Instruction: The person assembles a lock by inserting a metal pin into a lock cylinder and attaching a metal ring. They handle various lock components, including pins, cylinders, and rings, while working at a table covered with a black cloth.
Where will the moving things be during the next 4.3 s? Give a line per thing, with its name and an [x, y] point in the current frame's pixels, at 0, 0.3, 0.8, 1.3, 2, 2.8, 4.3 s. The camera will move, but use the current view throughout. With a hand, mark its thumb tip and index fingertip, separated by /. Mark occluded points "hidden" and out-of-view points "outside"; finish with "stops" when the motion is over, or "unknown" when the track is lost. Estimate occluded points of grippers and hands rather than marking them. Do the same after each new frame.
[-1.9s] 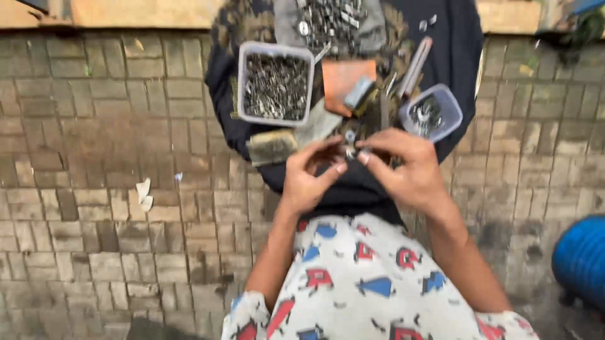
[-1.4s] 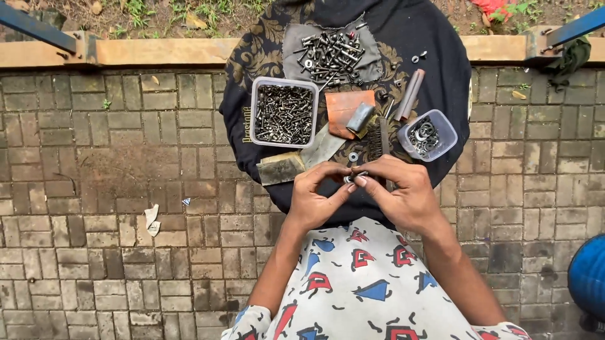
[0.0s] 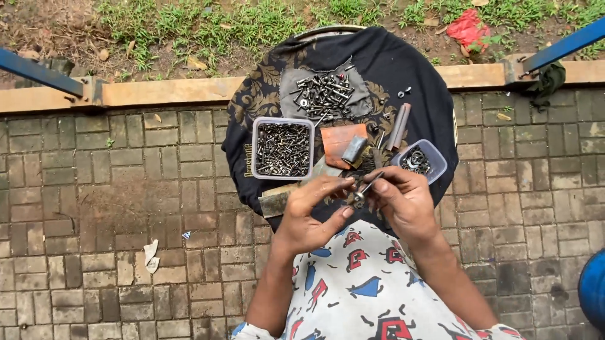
long metal bolt with washer: [364, 191] [356, 186] [350, 183] [348, 180] [350, 181] [351, 187] [340, 189]
left hand: [353, 205]/[354, 180] [352, 198]/[351, 188] [344, 187]/[344, 178] [346, 183]/[345, 175] [349, 187]/[348, 180] [348, 201]/[349, 192] [332, 200]/[335, 193]
right hand: [378, 181]/[369, 179] [366, 181]/[361, 172] [358, 182]/[352, 178] [354, 183]/[349, 177] [356, 184]/[351, 178] [361, 197]/[360, 190] [341, 203]/[342, 193]

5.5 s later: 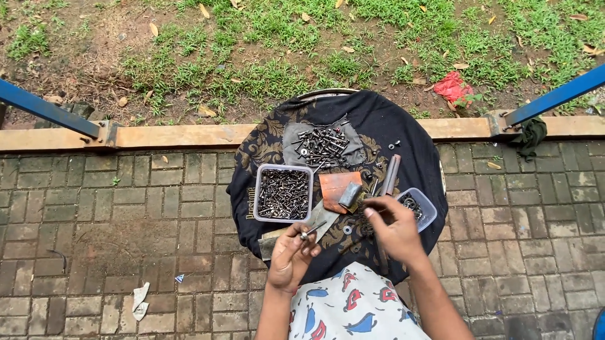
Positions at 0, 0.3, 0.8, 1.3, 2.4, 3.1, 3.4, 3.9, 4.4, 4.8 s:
small dark metal ring nut: hidden hidden hidden [341, 198] [331, 223] stops
right hand: [368, 212]/[364, 202] [403, 187]/[399, 180] [381, 167]/[381, 160] [342, 199]/[336, 194] [330, 224]/[330, 225] [331, 224]/[328, 219] [331, 226]/[328, 221] [334, 227]/[332, 224] [335, 223]/[330, 221] [332, 225]/[326, 222]

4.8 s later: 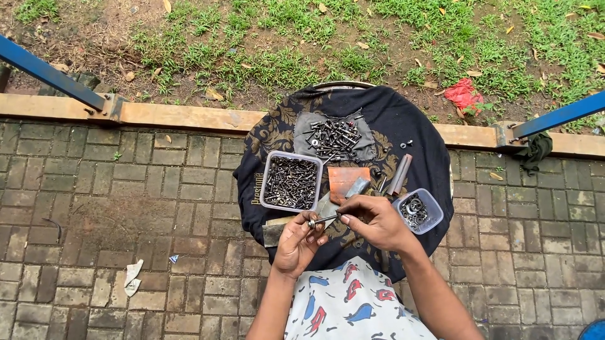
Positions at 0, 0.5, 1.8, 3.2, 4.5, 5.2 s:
left hand: [308, 226]/[314, 218] [312, 226]/[318, 220] [316, 229]/[321, 223] [317, 230]/[323, 224] [312, 227]/[318, 222] [317, 232]/[324, 227]
right hand: [343, 215]/[337, 212] [344, 213]/[342, 217] [347, 214]/[343, 213] [348, 207]/[352, 227] [337, 224]/[335, 217] [340, 229]/[340, 221]

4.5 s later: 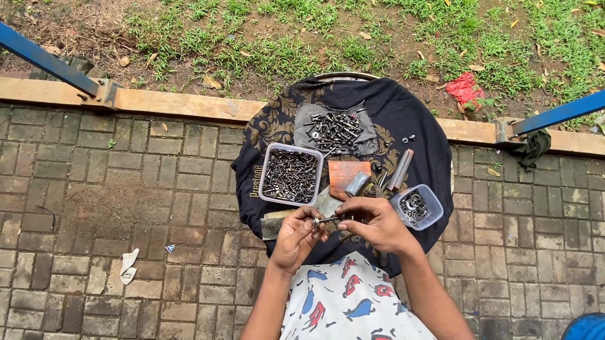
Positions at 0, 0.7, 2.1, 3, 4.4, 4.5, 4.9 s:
long metal bolt with washer: [326, 220] [330, 223] [332, 225] [328, 222] [342, 224] stops
left hand: [311, 222]/[317, 217] [317, 227]/[324, 222] [324, 236]/[330, 222] [319, 231]/[326, 219] [336, 225]/[345, 222] [339, 226]/[341, 233] [337, 229]/[339, 226]
right hand: [338, 220]/[336, 213] [341, 225]/[341, 218] [346, 211]/[347, 230] [343, 223]/[339, 219] [351, 225]/[345, 220] [350, 230]/[347, 218] [348, 218]/[348, 230]

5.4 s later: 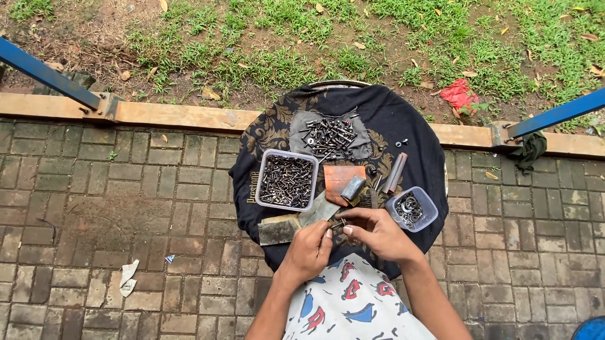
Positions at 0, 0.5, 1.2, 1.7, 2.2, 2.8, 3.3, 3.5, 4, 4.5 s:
long metal bolt with washer: [336, 226] [337, 225] [341, 225] [334, 239] [337, 239] [364, 170] hidden hidden hidden hidden
small dark metal ring nut: [342, 223] hidden hidden [344, 236] [344, 239] hidden hidden hidden hidden hidden
wire brush: [373, 200] [373, 200] [373, 200] [373, 200] [373, 200] [373, 200] [373, 200] [373, 200] [373, 200] [377, 222]
left hand: [331, 233]/[334, 229] [331, 232]/[332, 235] [335, 232]/[339, 230] [327, 244]/[327, 241] [330, 242]/[328, 235] [357, 174]/[358, 172] [378, 133]/[384, 127] [376, 135]/[391, 118] [328, 226]/[328, 216] [291, 209]/[289, 200]
right hand: [344, 229]/[335, 219] [347, 229]/[342, 212] [349, 227]/[346, 214] [350, 236]/[346, 226] [347, 242]/[346, 233] [354, 243]/[351, 241] [412, 181]/[405, 168] [397, 167]/[392, 160] [405, 158]/[402, 154] [382, 231]/[390, 231]

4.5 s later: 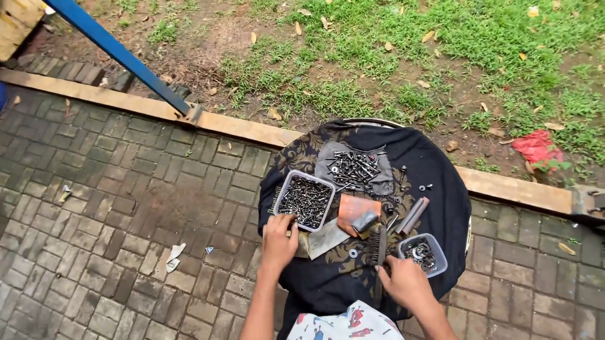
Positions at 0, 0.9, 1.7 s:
wire brush: [379, 260] [365, 253] [309, 241]
left hand: [295, 226]/[296, 218] [298, 205]/[303, 200] [283, 231]/[285, 230]
right hand: [378, 268]/[388, 271] [357, 269]/[371, 261] [295, 250]/[311, 231]

